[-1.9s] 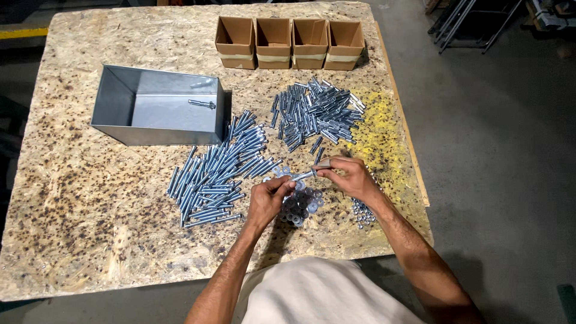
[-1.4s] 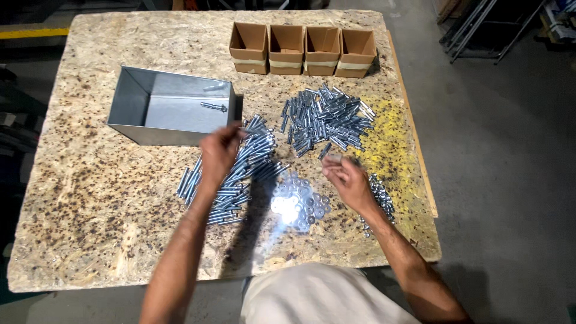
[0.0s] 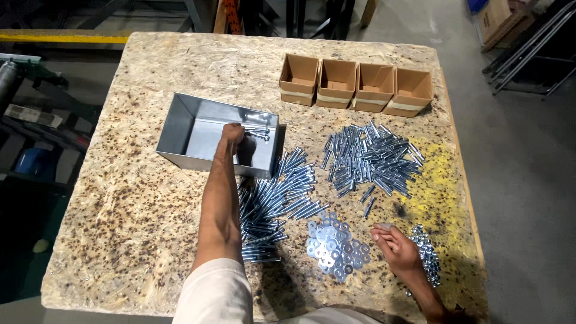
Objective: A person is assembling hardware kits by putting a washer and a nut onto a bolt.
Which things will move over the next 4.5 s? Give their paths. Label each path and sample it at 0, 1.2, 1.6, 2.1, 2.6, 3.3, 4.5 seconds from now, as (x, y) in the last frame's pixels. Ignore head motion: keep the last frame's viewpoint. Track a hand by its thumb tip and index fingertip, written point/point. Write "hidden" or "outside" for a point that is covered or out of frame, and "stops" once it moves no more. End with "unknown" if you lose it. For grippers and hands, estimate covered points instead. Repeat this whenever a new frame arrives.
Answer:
metal anchor sleeve: hidden (325, 159) (326, 157) (367, 211) (388, 220) (385, 223) (339, 221)
long silver bolt: hidden hidden hidden hidden (297, 154) (309, 176) (333, 220)
left hand: (242, 129)/(245, 128) (313, 169)/(317, 162) (330, 170)/(330, 164) (364, 232)/(362, 218) (304, 171)/(305, 164) (310, 171)/(308, 168) (325, 226)/(322, 217)
right hand: (378, 239)/(376, 227) (387, 253)/(380, 244) (384, 248)/(379, 240) (369, 221)/(366, 213) (383, 228)/(385, 216) (383, 227)/(384, 214) (358, 234)/(358, 225)

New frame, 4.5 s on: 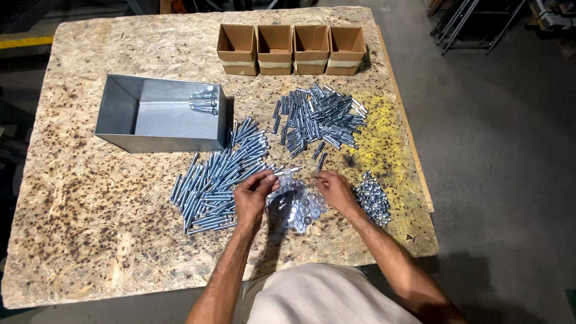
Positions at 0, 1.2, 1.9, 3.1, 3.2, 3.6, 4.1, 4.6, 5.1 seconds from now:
long silver bolt: (282, 172) (284, 173) (285, 171) (292, 168) stops
flat silver washer: (316, 178) (303, 167) hidden hidden hidden hidden hidden hidden hidden
right hand: (313, 186)/(312, 178) (305, 175)/(308, 164) (337, 157)/(338, 146) (316, 170)/(315, 160) (315, 170)/(313, 159) (319, 156)/(316, 170) (314, 170)/(313, 163) (312, 171)/(308, 161) (315, 167)/(312, 158)

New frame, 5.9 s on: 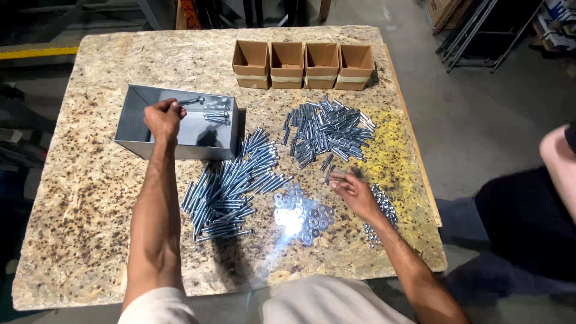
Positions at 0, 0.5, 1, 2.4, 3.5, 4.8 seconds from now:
metal anchor sleeve: (187, 102) (211, 130) (215, 134) stops
long silver bolt: (185, 102) (209, 130) (213, 134) (217, 131) stops
small hex nut: (201, 100) (224, 131) (226, 136) (229, 131) stops
long silver bolt: hidden hidden hidden (279, 182) (309, 189) (265, 207)
left hand: (177, 102)/(177, 99) (196, 121)/(197, 119) (201, 127)/(198, 127) (277, 192)/(279, 193) (307, 191)/(304, 182) (262, 212)/(268, 204)
right hand: (333, 186)/(333, 180) (337, 189)/(335, 186) (336, 191)/(335, 183) (330, 200)/(330, 198) (321, 198)/(320, 188) (350, 176)/(346, 177)

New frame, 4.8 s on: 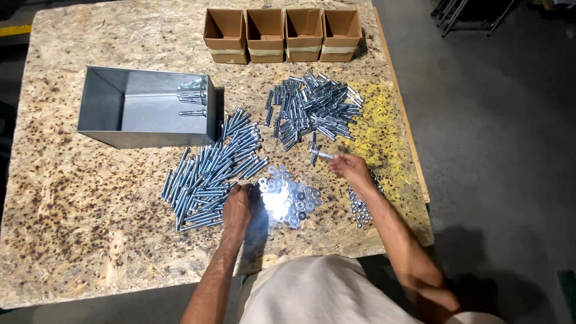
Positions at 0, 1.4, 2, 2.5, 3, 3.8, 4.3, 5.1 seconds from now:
long silver bolt: (249, 192) (254, 199) (252, 193) (267, 173) (287, 181) (294, 178) (298, 183) (269, 181)
metal anchor sleeve: (323, 154) (311, 185) (321, 174) (329, 161) (324, 172) (322, 169) (306, 181) (274, 178)
left hand: (247, 196)/(254, 187) (296, 195)/(299, 181) (247, 207)/(248, 201) (265, 184)/(265, 182) (284, 191)/(284, 185) (284, 187)/(290, 178) (296, 187)/(294, 176) (263, 188)/(265, 181)
right hand: (337, 156)/(333, 156) (319, 184)/(319, 173) (330, 174)/(331, 164) (335, 172)/(334, 166) (315, 180)/(320, 172) (320, 171)/(321, 166) (301, 184)/(303, 176) (299, 189)/(298, 182)

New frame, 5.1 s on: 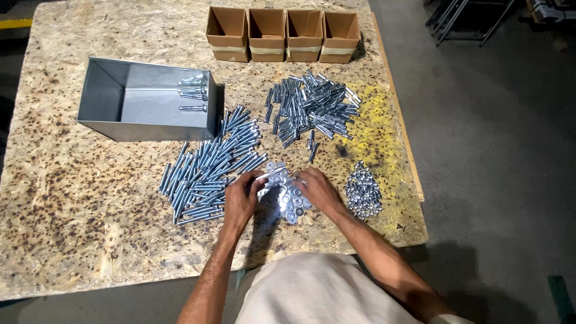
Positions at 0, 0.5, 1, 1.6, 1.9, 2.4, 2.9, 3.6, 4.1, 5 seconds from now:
long silver bolt: (269, 174) (275, 173) (283, 171) (270, 170) (265, 171) (268, 175) (273, 172) (277, 174) (276, 173) (285, 171)
metal anchor sleeve: (274, 172) (279, 173) (286, 170) (274, 169) (268, 169) (271, 174) (277, 171) (280, 173) (280, 172) (288, 170)
flat silver washer: (295, 183) (296, 166) (299, 166) hidden hidden hidden hidden hidden hidden hidden
small hex nut: hidden hidden hidden hidden hidden hidden hidden (351, 175) (353, 170) (311, 166)
left hand: (263, 181)/(265, 175) (269, 179)/(271, 174) (275, 177)/(277, 171) (264, 177)/(266, 168) (261, 178)/(262, 169) (265, 181)/(267, 173) (271, 179)/(273, 172) (273, 180)/(274, 172) (272, 180)/(274, 172) (279, 176)/(280, 169)
right hand: (297, 184)/(297, 178) (298, 170)/(301, 166) (297, 172)/(303, 154) (319, 153)/(312, 147) (324, 149)/(323, 141) (323, 143)/(323, 141) (359, 143)/(356, 141) (351, 180)/(351, 175) (353, 171)/(351, 171) (312, 173)/(314, 160)

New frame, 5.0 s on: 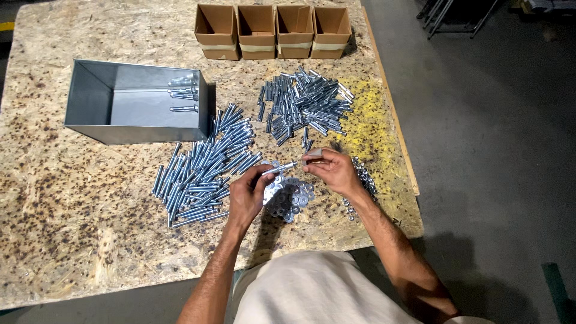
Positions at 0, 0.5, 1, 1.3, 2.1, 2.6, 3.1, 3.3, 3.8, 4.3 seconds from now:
long silver bolt: (278, 169) (286, 171) (288, 169) (286, 168) (240, 129) (168, 91) (180, 104) stops
metal anchor sleeve: (281, 168) (288, 170) (290, 168) (289, 167) (243, 128) (171, 91) (182, 104) stops
small hex nut: (304, 163) (304, 167) (303, 166) (303, 164) (255, 124) (190, 91) (196, 105) stops
left hand: (272, 175)/(274, 168) (276, 178)/(278, 172) (277, 177)/(279, 170) (276, 176)/(277, 170) (226, 145)/(230, 129) (154, 95)/(154, 94) (164, 96)/(161, 94) (158, 86)/(158, 76) (230, 143)/(235, 132) (248, 144)/(248, 143)
right hand: (306, 170)/(307, 157) (306, 171)/(305, 165) (312, 163)/(313, 173) (307, 168)/(306, 160) (319, 162)/(318, 151) (334, 166)/(331, 159) (339, 162)/(336, 157) (335, 159)/(333, 154) (319, 171)/(315, 166) (323, 180)/(320, 176)

